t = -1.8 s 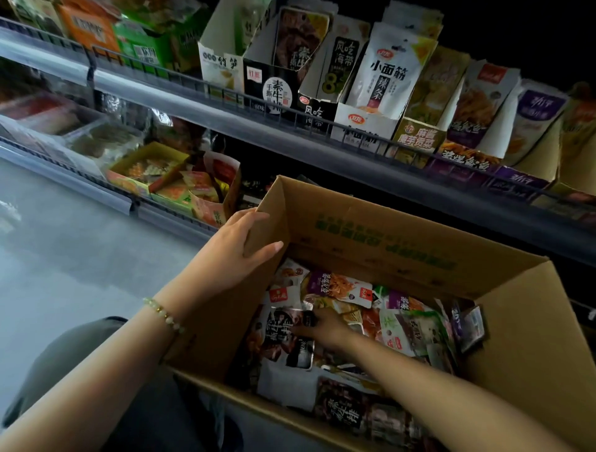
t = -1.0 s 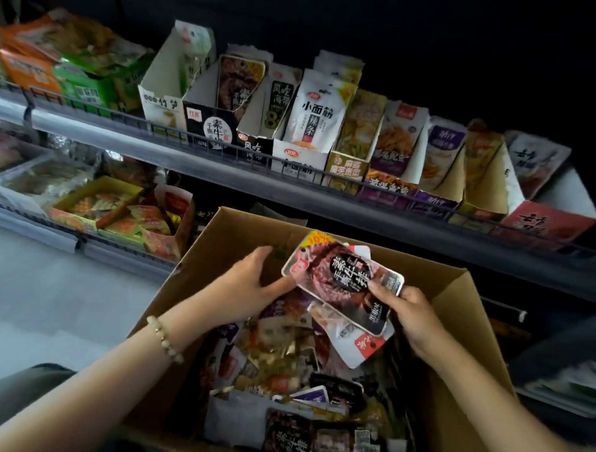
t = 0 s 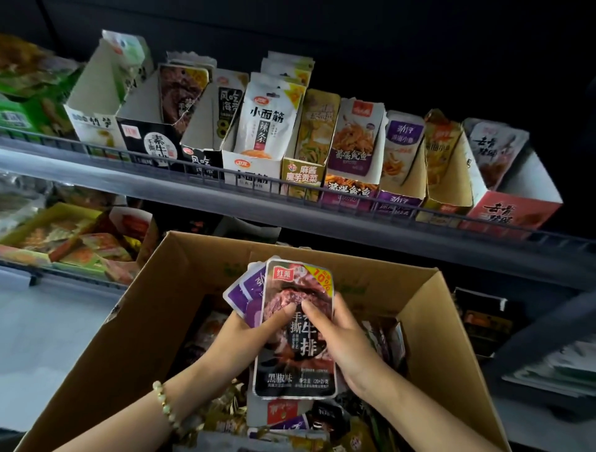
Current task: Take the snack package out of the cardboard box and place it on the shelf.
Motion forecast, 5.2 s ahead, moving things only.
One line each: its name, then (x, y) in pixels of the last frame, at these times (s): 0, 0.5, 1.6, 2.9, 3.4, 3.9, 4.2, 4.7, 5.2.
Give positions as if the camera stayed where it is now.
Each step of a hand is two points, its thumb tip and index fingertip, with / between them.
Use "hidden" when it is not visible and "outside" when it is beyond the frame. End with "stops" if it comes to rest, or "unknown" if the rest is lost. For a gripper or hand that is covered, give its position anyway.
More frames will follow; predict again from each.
black vegetarian steak packet: (296, 328) (327, 299) (270, 161) (180, 103) (182, 97) stops
purple and white squid packets: (281, 405) (297, 382) (141, 215) (96, 191) (150, 206) (233, 230) (304, 209) (311, 280) (311, 253)
white fish snack packets with purple tops: (248, 294) (268, 295) (70, 154) (13, 160) (81, 164) (151, 184) (180, 197) (244, 221) (244, 222)
left hand: (295, 309)/(291, 297) (311, 354)/(305, 325) (134, 175)/(140, 175) (75, 160)/(84, 162) (138, 176)/(143, 166) (189, 185)/(211, 193) (218, 194)/(238, 201) (288, 251)/(290, 240) (264, 217)/(289, 229)
right hand: (299, 300)/(307, 279) (337, 272)/(338, 270) (276, 138)/(276, 131) (166, 74)/(164, 51) (129, 204)/(167, 160) (240, 211)/(244, 213) (321, 183)/(315, 184) (284, 248)/(301, 226) (320, 235)/(310, 229)

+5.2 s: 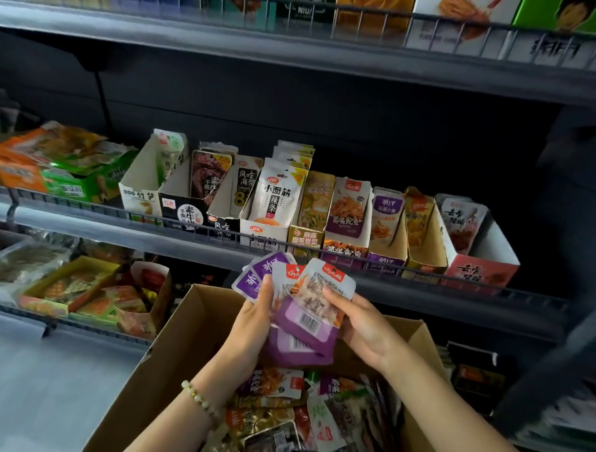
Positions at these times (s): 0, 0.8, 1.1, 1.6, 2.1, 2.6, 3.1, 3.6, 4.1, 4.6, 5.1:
purple and white squid packets: (313, 306) (320, 326) (304, 327) (310, 318) (323, 310) (328, 322) (321, 317) (345, 272) (379, 190) (350, 208) (349, 206)
white fish snack packets with purple tops: (261, 280) (286, 297) (255, 300) (264, 290) (273, 287) (296, 282) (290, 278) (310, 245) (299, 209) (284, 209) (292, 229)
pink and white pork trotter packet: hidden hidden hidden (275, 261) (283, 258) (315, 257) (308, 255) (326, 219) (294, 185) (295, 194) (304, 215)
left hand: (277, 276)/(296, 286) (301, 290)/(299, 286) (292, 302)/(296, 295) (288, 280)/(297, 277) (309, 305)/(301, 282) (325, 294)/(325, 286) (309, 274)/(315, 282) (327, 255)/(327, 245) (297, 197)/(299, 198) (288, 201)/(292, 202) (298, 223)/(299, 222)
right hand: (320, 291)/(312, 285) (313, 295)/(308, 286) (307, 308)/(311, 275) (310, 306)/(310, 284) (327, 300)/(331, 286) (327, 309)/(336, 284) (324, 303)/(333, 284) (367, 269)/(343, 258) (379, 189)/(388, 179) (345, 204)/(350, 188) (344, 194)/(347, 178)

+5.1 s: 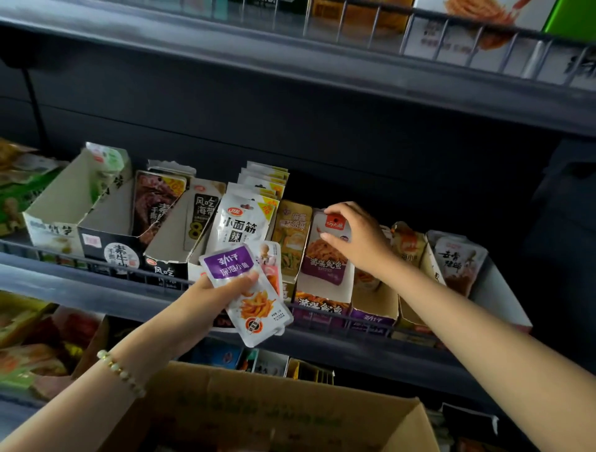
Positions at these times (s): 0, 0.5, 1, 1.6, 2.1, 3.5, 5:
white fish snack packets with purple tops: (246, 294) (302, 364) (370, 335) (396, 316) (400, 239) (370, 259) (370, 259)
pink and white pork trotter packet: (268, 266) (266, 393) (317, 335) (355, 326) (329, 267) (463, 301) (457, 276)
left hand: (258, 277)/(262, 273) (318, 362)/(317, 342) (358, 367)/(342, 336) (392, 347)/(379, 323) (339, 265)/(335, 264) (476, 321)/(469, 321) (464, 313)/(461, 316)
right hand: (321, 233)/(325, 213) (289, 338)/(298, 297) (373, 310)/(369, 289) (417, 299)/(397, 283) (405, 228)/(410, 216) (474, 273)/(457, 264) (462, 266)/(473, 253)

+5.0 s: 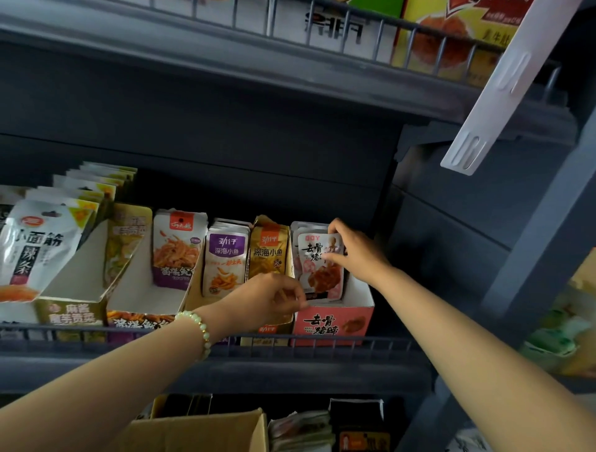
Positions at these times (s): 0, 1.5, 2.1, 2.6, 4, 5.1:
left hand: (309, 303)/(306, 307) outside outside outside outside outside
right hand: (322, 255)/(330, 239) outside outside outside outside outside

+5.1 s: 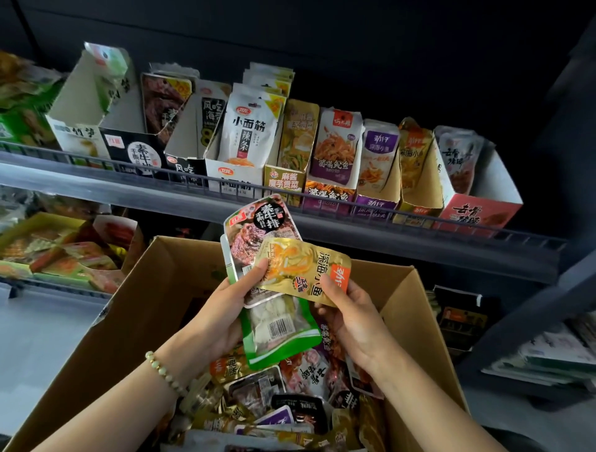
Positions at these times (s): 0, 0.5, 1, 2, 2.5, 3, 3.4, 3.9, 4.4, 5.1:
yellow fish snack packet: (305, 270) (370, 219) (453, 152) (413, 163) (413, 153) stops
black vegetarian steak packet: (263, 244) (299, 214) (362, 142) (358, 158) (325, 156) (204, 157) (162, 161) (172, 76) (168, 112) (139, 98)
green bamboo shoot packets: (276, 319) (307, 274) (366, 200) (348, 212) (295, 216) (186, 179) (105, 188) (51, 138) (61, 136) (74, 118)
left hand: (272, 266)/(284, 270) (314, 232)/(317, 229) (381, 163)/(375, 162) (371, 178)/(365, 175) (309, 169)/(307, 177) (195, 139)/(206, 138) (117, 157)/(128, 159) (49, 126)/(45, 119) (59, 122)/(60, 115) (64, 97)/(63, 91)
right hand: (317, 281)/(309, 277) (394, 227)/(389, 215) (471, 142)/(470, 134) (410, 130)/(411, 121) (328, 153)/(334, 142) (210, 127)/(191, 137) (156, 138)/(164, 103) (168, 61)/(179, 53) (163, 105)/(168, 80) (67, 140)/(92, 127)

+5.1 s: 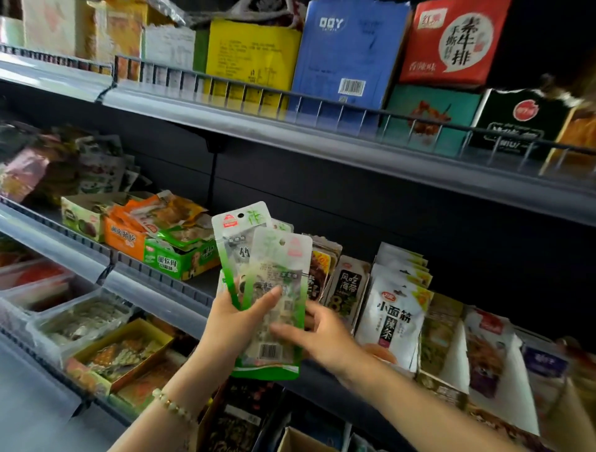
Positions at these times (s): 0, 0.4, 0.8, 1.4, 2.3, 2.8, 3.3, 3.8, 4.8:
green bamboo shoot packets: (270, 298) (315, 289) (351, 311) (333, 329) (286, 225) (270, 244) (267, 252) stops
left hand: (280, 288)/(274, 278) (271, 289)/(288, 288) (362, 309)/(369, 293) (331, 341)/(334, 317) (255, 271)/(255, 273) (266, 287)/(263, 288) (266, 288)/(261, 288) (266, 296)/(259, 273) outside
right hand: (267, 326)/(275, 304) (361, 307)/(365, 289) (378, 299)/(344, 293) (337, 306)/(338, 288) (287, 214)/(305, 209) (274, 238)/(277, 227) (277, 229)/(279, 224) (294, 245)/(291, 232) outside

